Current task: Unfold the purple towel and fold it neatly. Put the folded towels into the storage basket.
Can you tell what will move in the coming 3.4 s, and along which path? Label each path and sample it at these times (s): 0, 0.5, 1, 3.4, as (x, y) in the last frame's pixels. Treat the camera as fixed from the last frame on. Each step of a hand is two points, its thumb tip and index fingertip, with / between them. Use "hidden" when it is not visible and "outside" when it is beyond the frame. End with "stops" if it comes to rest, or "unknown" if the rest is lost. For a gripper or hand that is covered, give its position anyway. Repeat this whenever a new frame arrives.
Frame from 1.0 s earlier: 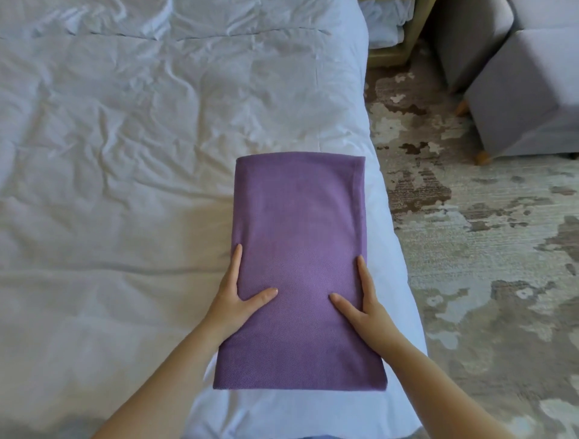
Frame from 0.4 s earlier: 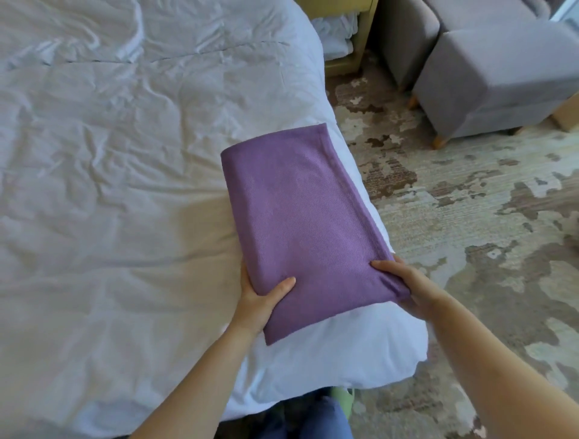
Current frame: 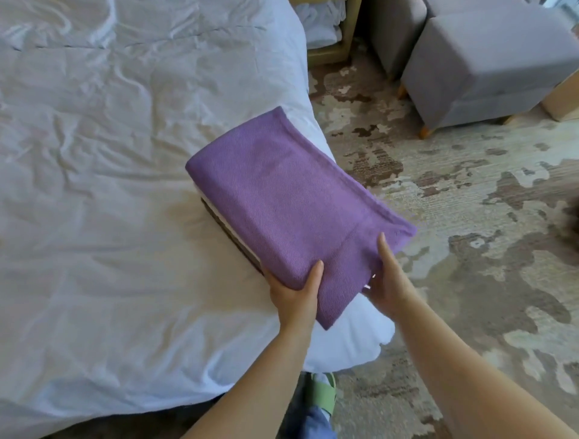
stack of folded towels with purple top: (300, 213) (298, 215) (295, 213) outside
left hand: (323, 262)/(269, 253) (272, 208)/(239, 171) (248, 133)/(229, 142) outside
right hand: (377, 234)/(358, 239) (378, 240)/(380, 251) (385, 244)/(373, 257) outside

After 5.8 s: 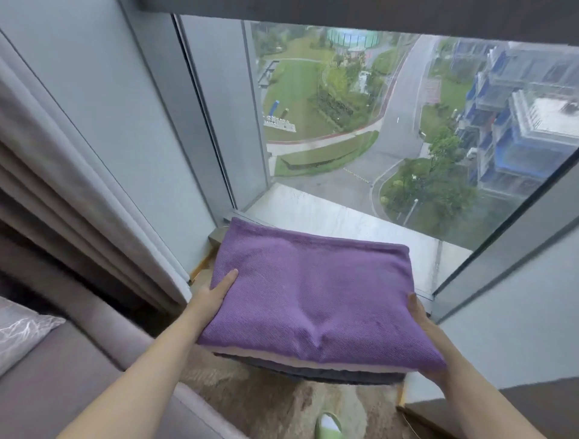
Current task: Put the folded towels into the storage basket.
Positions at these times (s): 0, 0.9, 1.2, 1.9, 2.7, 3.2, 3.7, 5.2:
stack of folded towels with purple top: (315, 299) (289, 255) (283, 282) (287, 312) (291, 328) (287, 322) (289, 328) (289, 329)
left hand: (238, 268)/(235, 279) (248, 216)/(254, 231) (249, 252)/(254, 264) (266, 294)/(264, 292) (273, 312)/(271, 312) (277, 321)/(284, 294) (253, 327)/(275, 297) (252, 325)/(268, 300)
right hand: (412, 289)/(389, 285) (328, 267)/(324, 278) (319, 290)/(316, 298) (302, 313)/(308, 318) (305, 326)/(314, 335) (298, 325)/(318, 310) (302, 355)/(316, 319) (301, 368)/(311, 329)

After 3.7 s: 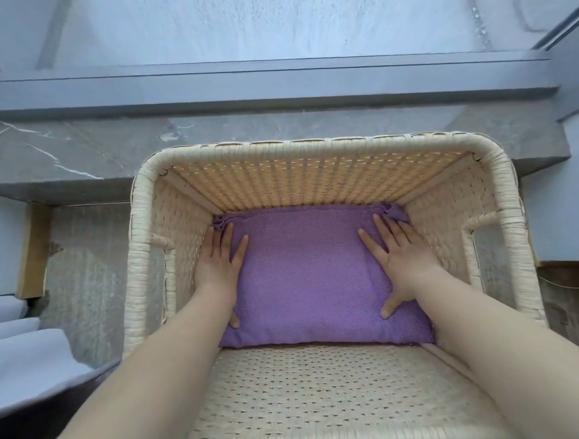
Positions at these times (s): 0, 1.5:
left hand: (238, 320)/(244, 231) (233, 315)/(235, 248)
right hand: (379, 314)/(361, 224) (393, 338)/(364, 250)

